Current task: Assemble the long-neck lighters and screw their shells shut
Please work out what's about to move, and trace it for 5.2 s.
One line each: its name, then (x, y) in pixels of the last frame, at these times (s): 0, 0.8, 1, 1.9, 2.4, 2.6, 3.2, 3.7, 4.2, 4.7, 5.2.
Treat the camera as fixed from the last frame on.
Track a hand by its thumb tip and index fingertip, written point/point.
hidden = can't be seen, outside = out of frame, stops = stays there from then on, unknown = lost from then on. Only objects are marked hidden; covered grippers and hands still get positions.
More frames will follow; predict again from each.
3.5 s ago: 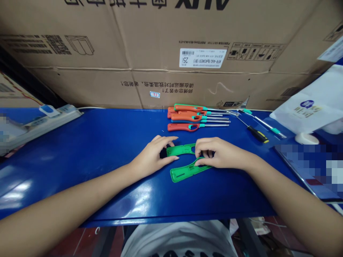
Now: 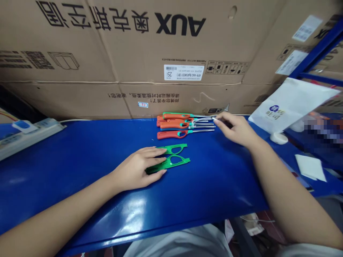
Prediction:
metal lighter neck with wires: (215, 119) (185, 147) (184, 148) (188, 156) (186, 154) (185, 153) (190, 161) stops
left hand: (164, 171)/(169, 161) (163, 161)/(164, 155) (163, 162)/(166, 155) (165, 160)/(168, 156) (168, 157)/(169, 163) (168, 157)/(168, 162) (166, 164)/(169, 161) (164, 162)/(167, 158) (165, 165)/(168, 162) stops
right hand: (215, 122)/(215, 125) (189, 149)/(188, 150) (188, 151)/(187, 151) (187, 162)/(185, 155) (186, 156)/(185, 155) (185, 153)/(185, 153) (191, 164)/(186, 160) (192, 161)/(192, 161) stops

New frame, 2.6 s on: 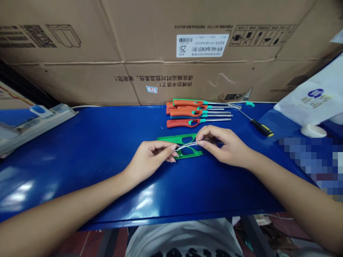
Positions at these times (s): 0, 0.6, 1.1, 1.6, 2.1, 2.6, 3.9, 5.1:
green lighter shell half (base): (181, 154) (181, 154) (181, 154) (181, 154) (181, 154) (181, 154) (180, 157) (175, 160)
metal lighter neck with wires: (200, 143) (205, 152) (205, 150) (204, 151) (203, 150) (203, 150) (202, 157) (196, 160)
left hand: (179, 146)/(179, 151) (176, 154)/(180, 151) (175, 151)/(178, 148) (175, 154)/(179, 151) (176, 156)/(180, 151) (176, 156)/(181, 151) (177, 156)/(184, 153) (180, 164)/(184, 153)
right hand: (198, 144)/(198, 144) (205, 155)/(198, 151) (206, 152)/(204, 153) (205, 152)/(200, 153) (205, 150)/(202, 153) (204, 150)/(202, 153) (196, 162)/(195, 162) (191, 158)/(183, 158)

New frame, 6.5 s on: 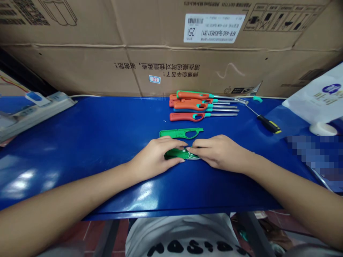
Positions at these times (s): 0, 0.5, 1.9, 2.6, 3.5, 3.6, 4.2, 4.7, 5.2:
green lighter shell half (base): (179, 154) (182, 154) (182, 163) (182, 166) (184, 166) (184, 165) (187, 161) stops
metal lighter neck with wires: (199, 156) (207, 153) (203, 160) (202, 162) (205, 163) (206, 162) (214, 160) (227, 162) (227, 162)
left hand: (183, 160)/(188, 147) (182, 160)/(192, 153) (187, 167)/(191, 168) (188, 168)/(191, 169) (189, 168)/(192, 169) (188, 168)/(191, 168) (185, 171)/(192, 171) (184, 169)/(196, 166) (185, 160)/(193, 155)
right hand: (198, 152)/(188, 151) (204, 157)/(199, 157) (202, 161)/(198, 168) (201, 164)/(198, 169) (203, 164)/(198, 169) (202, 165)/(199, 169) (202, 161)/(199, 164) (204, 149)/(203, 152) (259, 100)/(252, 96)

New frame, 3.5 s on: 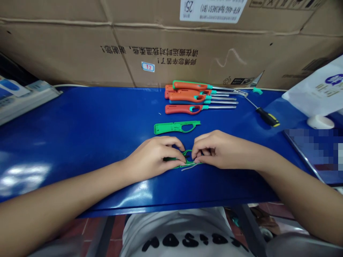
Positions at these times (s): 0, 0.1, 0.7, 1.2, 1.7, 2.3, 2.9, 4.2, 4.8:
green lighter shell half (base): (179, 161) (179, 160) (182, 155) (184, 154) (183, 156) (182, 155) (182, 155) (179, 155) (179, 156)
metal lighter neck with wires: (200, 158) (201, 157) (210, 155) (224, 158) (224, 158) (224, 158) (224, 158) hidden (212, 152)
teal plastic trigger: (257, 91) (257, 91) (257, 91) (257, 91) (257, 91) (256, 89) (217, 120) (185, 146) (194, 151)
left hand: (184, 163)/(187, 164) (184, 163)/(186, 163) (180, 166)/(187, 166) (179, 164)/(192, 161) (180, 155)/(189, 150) (179, 155)/(187, 150) (179, 154)/(188, 150) (180, 151)/(179, 152) (178, 161)/(185, 151)
right hand: (199, 159)/(194, 163) (198, 160)/(194, 163) (198, 156)/(195, 158) (200, 143)/(199, 146) (259, 92)/(252, 87) (245, 92)/(248, 87) (207, 134)/(210, 122) (189, 153)/(191, 150) (205, 152)/(205, 157)

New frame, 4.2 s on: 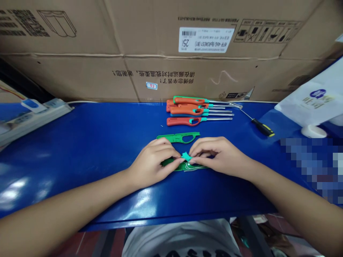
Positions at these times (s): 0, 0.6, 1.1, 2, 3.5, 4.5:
teal plastic trigger: (186, 156) (194, 162) (189, 164) (188, 163) stops
left hand: (182, 161)/(181, 162) (180, 172)/(186, 162) (178, 170)/(186, 161) (178, 171)/(185, 163) (185, 165)/(183, 163) (180, 158)/(184, 157)
right hand: (190, 163)/(192, 160) (205, 162)/(206, 167) (199, 166)/(201, 170) (197, 166)/(200, 171) (191, 171)/(196, 165) (190, 168)/(196, 163)

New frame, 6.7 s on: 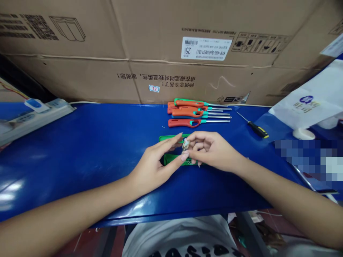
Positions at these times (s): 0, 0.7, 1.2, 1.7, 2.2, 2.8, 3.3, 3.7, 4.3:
clear lighter fuel tank: (185, 145) (176, 151) (175, 146) (174, 150) (177, 153) (177, 156) stops
left hand: (187, 158)/(186, 135) (181, 153)/(184, 147) (180, 146)/(183, 137) (181, 150)/(185, 143) (184, 156)/(185, 151) (185, 159)/(187, 153) stops
right hand: (181, 157)/(185, 149) (193, 163)/(189, 158) (193, 164)/(191, 165) (189, 160)/(194, 160) (189, 157)/(191, 157) (188, 157)/(192, 157) stops

